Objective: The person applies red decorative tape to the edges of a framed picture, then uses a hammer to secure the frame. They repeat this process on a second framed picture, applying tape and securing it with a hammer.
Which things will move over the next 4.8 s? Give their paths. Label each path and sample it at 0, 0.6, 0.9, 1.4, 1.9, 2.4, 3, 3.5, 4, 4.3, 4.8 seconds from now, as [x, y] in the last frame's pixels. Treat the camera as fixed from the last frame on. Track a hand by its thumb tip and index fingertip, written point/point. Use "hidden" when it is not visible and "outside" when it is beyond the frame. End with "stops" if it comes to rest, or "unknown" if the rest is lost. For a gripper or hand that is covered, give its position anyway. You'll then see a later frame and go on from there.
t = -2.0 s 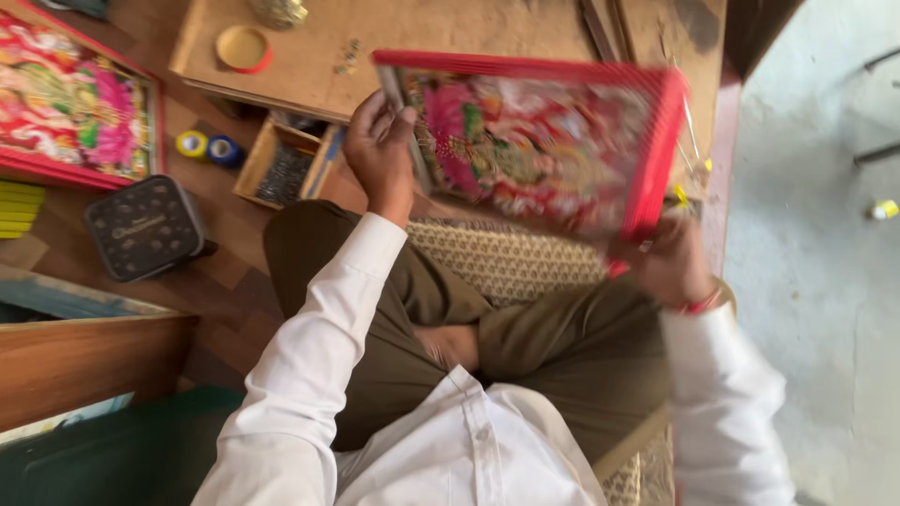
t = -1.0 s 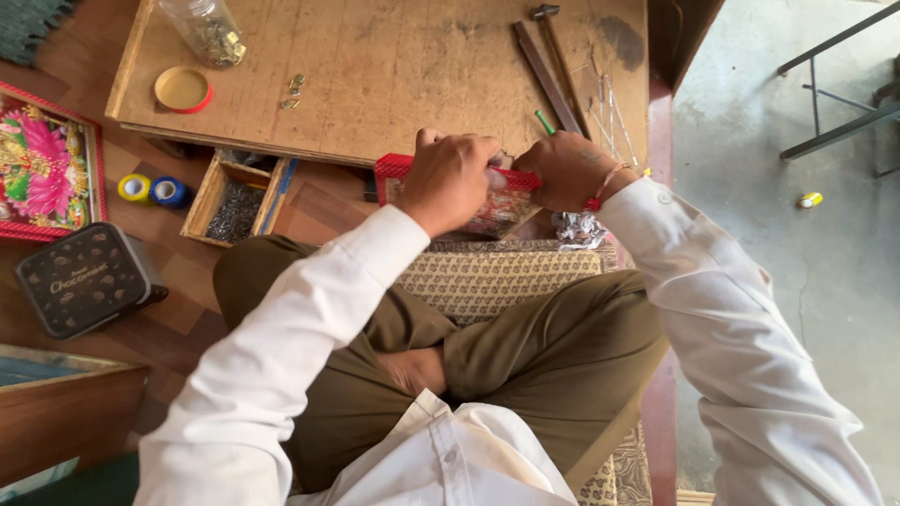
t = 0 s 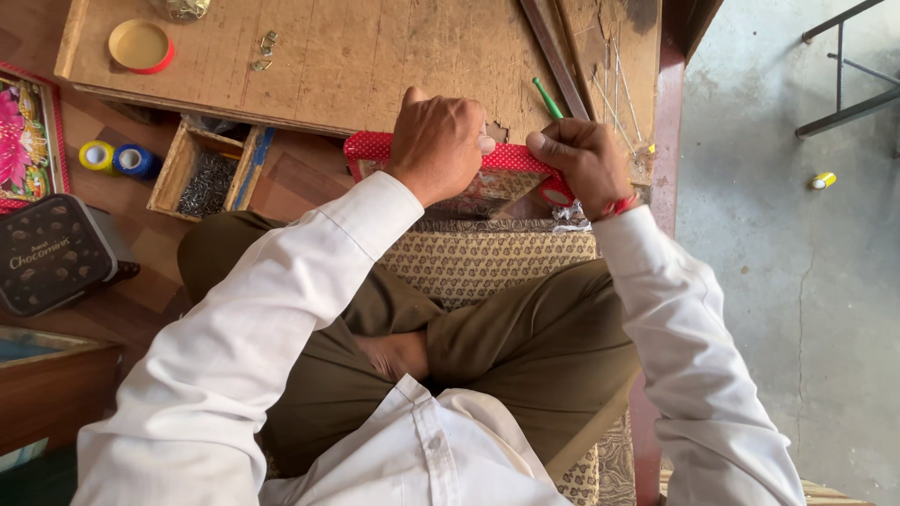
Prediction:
framed goddess picture with red taped edges: [457, 179] [441, 178] [438, 165] [414, 162] [424, 164] [434, 149] [448, 144] [452, 145] [453, 157] [438, 166] [438, 170]
roll of red polka-dot tape: [557, 190] [568, 166] [562, 158] [541, 164] [549, 151] [550, 126] [559, 128] [564, 128] [567, 137] [556, 147] [546, 153]
clear glass strip: hidden hidden hidden hidden hidden hidden hidden [612, 96] [603, 139] [473, 114] [465, 122]
left hand: [490, 132]/[465, 151] [455, 101]/[437, 68] [373, 134]/[369, 136] [362, 119]/[362, 132] [354, 121]/[355, 127] [347, 107]/[349, 110] [358, 106]/[360, 110] [363, 108]/[365, 112] [365, 122]/[365, 126] [362, 132]/[368, 139] [359, 136]/[367, 150]
right hand: [532, 136]/[534, 144] [492, 165]/[485, 151] [489, 154]/[482, 140] [416, 151]/[400, 133] [476, 146]/[475, 130] [639, 119]/[644, 117] [618, 116]/[626, 115] [612, 107]/[616, 103] [616, 157]/[645, 100] [503, 192]/[523, 131] [487, 188]/[505, 128]

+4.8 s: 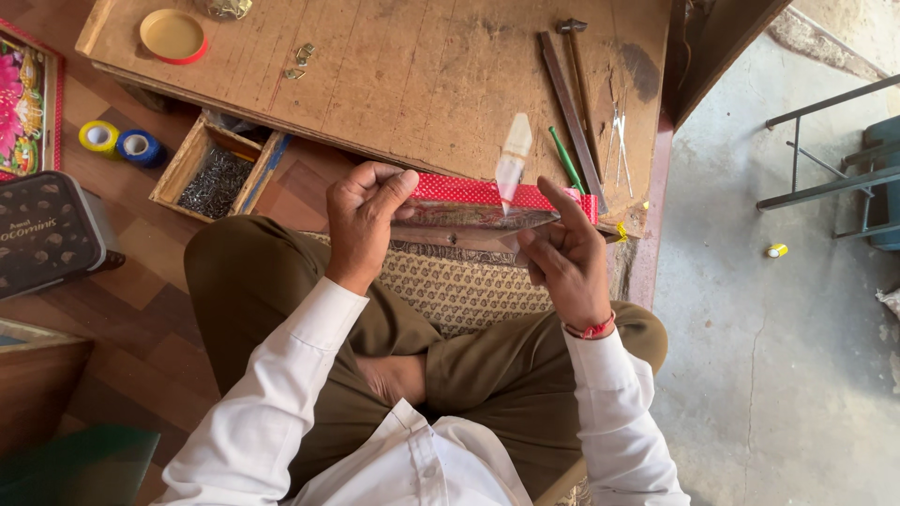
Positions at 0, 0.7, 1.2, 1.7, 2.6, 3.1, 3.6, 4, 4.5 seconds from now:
framed goddess picture with red taped edges: [478, 211] [466, 217] [452, 224] [477, 219] [465, 212] [460, 209] [457, 207] [486, 207] [489, 211]
roll of red polka-dot tape: [585, 209] [573, 217] [569, 231] [581, 222] [589, 213] [581, 210] [582, 211] [592, 210] [581, 218]
clear glass strip: [513, 171] [491, 159] [481, 168] [639, 143] [642, 153] stops
left hand: [408, 170]/[412, 184] [406, 188]/[410, 195] [404, 206]/[408, 210] [406, 190]/[407, 196] [424, 174]/[422, 182] [420, 169]/[419, 173] [415, 165]/[420, 161] [442, 204]/[464, 163] [532, 185]/[504, 185]
right hand: [523, 233]/[543, 180] [499, 240]/[491, 215] [490, 227]/[494, 179] [638, 176]/[676, 140] [454, 180]/[472, 184] [473, 159]/[474, 150] [458, 193]/[442, 181] [486, 207]/[516, 168] [559, 188]/[560, 193]

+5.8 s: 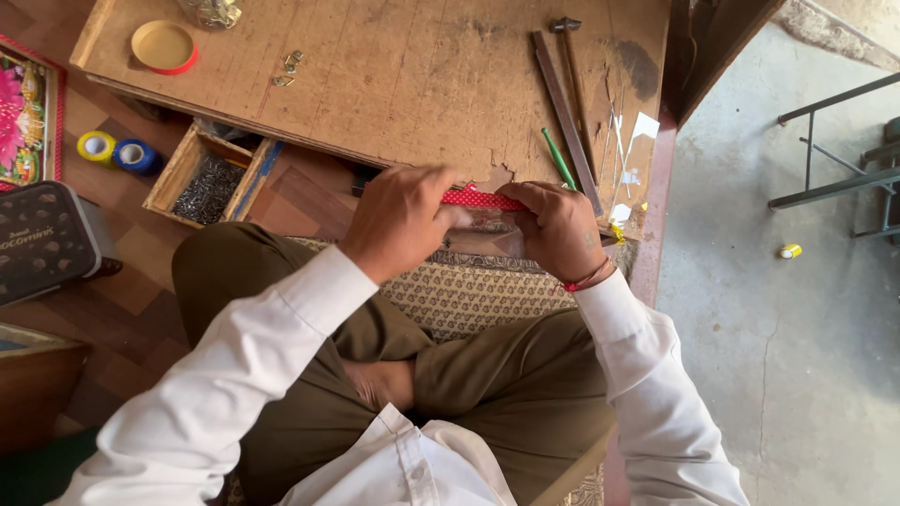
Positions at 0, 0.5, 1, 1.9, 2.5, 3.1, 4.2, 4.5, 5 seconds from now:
framed goddess picture with red taped edges: [471, 218] [464, 214] [450, 213] [462, 212] [460, 217] [464, 223] [465, 220] [455, 214] [481, 100]
roll of red polka-dot tape: hidden hidden hidden [565, 210] [565, 231] [566, 223] hidden hidden [586, 228]
left hand: [472, 206]/[459, 180] [441, 192]/[439, 190] [391, 187]/[391, 178] [451, 201]/[478, 173] [465, 192]/[468, 180] [475, 193]/[464, 200] [460, 201]/[453, 202] [397, 205]/[384, 189] [372, 68]/[305, 22]
right hand: [511, 212]/[503, 192] [492, 209]/[493, 193] [529, 212]/[531, 184] [411, 279]/[432, 256] [441, 246]/[447, 250] [471, 223]/[485, 197] [507, 216]/[505, 194] [537, 219]/[540, 197] [606, 177]/[601, 177]

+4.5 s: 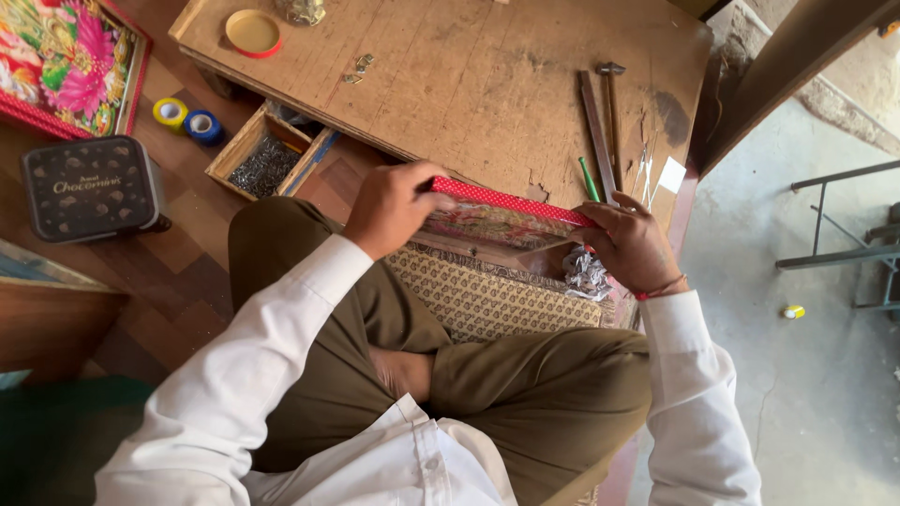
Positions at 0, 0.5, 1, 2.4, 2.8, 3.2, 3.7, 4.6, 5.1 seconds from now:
framed goddess picture with red taped edges: [499, 218] [542, 117] [475, 153] [479, 151] [475, 153] [478, 156] [479, 155] [474, 154] [473, 151]
roll of red polka-dot tape: hidden [618, 248] [513, 259] [352, 174] [351, 170] [352, 161] [354, 156] [348, 176] [351, 180]
left hand: [447, 202]/[437, 185] [454, 74]/[406, 26] [399, 152]/[400, 155] [380, 185]/[355, 165] [377, 181]/[371, 160] [376, 174]/[372, 157] [378, 162]/[372, 159] [378, 167]/[374, 161] [379, 171]/[377, 166]
right hand: [575, 233]/[579, 213] [643, 202]/[637, 203] [537, 219]/[523, 217] [534, 221]/[524, 224] [526, 254]/[536, 238] [530, 242]/[537, 238] [529, 239]/[535, 237] [539, 232]/[545, 230] [452, 184]/[480, 224]

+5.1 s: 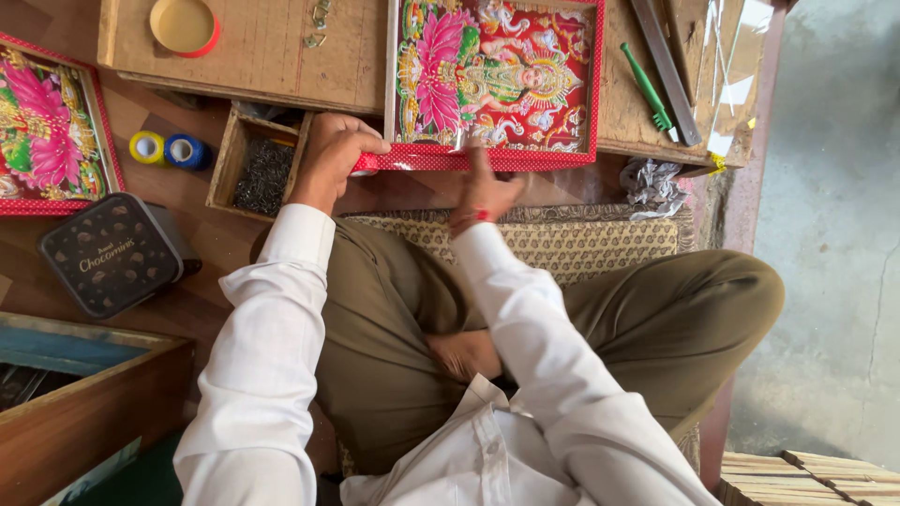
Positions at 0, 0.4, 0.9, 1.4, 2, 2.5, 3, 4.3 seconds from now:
framed goddess picture with red taped edges: [492, 82] [488, 78] [534, 111] [465, 151] [489, 181] [507, 182] [503, 182] [497, 176]
roll of red polka-dot tape: [364, 163] [363, 163] [455, 239] hidden hidden hidden hidden [663, 173]
left hand: [391, 142]/[387, 137] [384, 138]/[384, 138] [435, 199]/[434, 192] [463, 173]/[461, 158] [529, 172]/[521, 155] [526, 155]/[518, 167] [539, 157]/[515, 165] [414, 131]/[411, 144]
right hand: [478, 131]/[520, 163] [389, 128]/[397, 135] [523, 168]/[525, 157] [565, 178]/[540, 160] [570, 178]/[545, 160] [569, 181]/[577, 165] [576, 158]/[582, 157] [541, 183]/[535, 166]

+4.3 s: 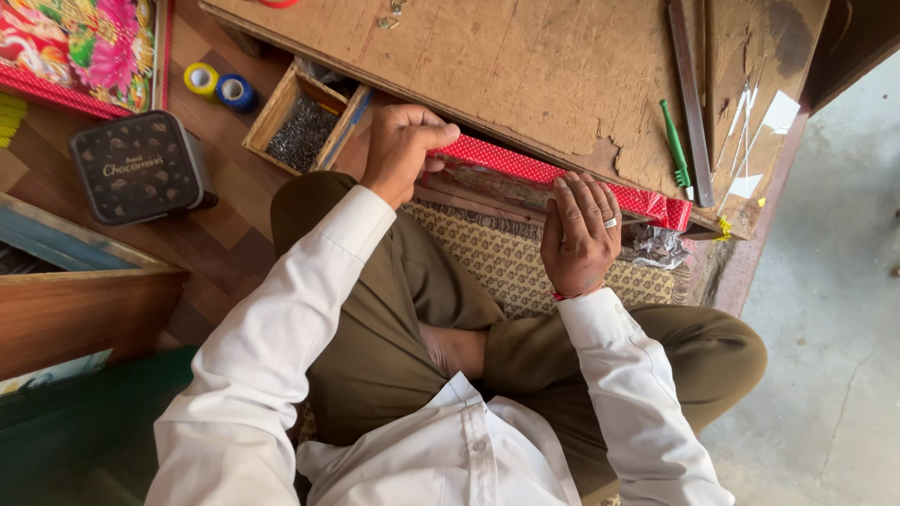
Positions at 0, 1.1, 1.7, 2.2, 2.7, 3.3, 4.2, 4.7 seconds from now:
framed goddess picture with red taped edges: [520, 183] [531, 190] [528, 191] [528, 194] [525, 186] [517, 192] [543, 193] [528, 151]
roll of red polka-dot tape: [672, 214] [673, 210] [661, 216] [659, 229] [652, 227] [640, 224] [659, 219] [614, 226]
left hand: [454, 124]/[448, 136] [455, 119]/[455, 111] [574, 218]/[615, 196] [574, 219]/[619, 199] [607, 211]/[623, 202] [646, 230]/[650, 213] [461, 160]/[456, 138] [435, 119]/[403, 93]
right hand: [559, 199]/[558, 181] [498, 179]/[494, 154] [659, 196]/[657, 179] [642, 198]/[645, 208] [676, 201]/[655, 196] [674, 203]/[671, 203] [658, 204]/[683, 185] [598, 182]/[614, 161]

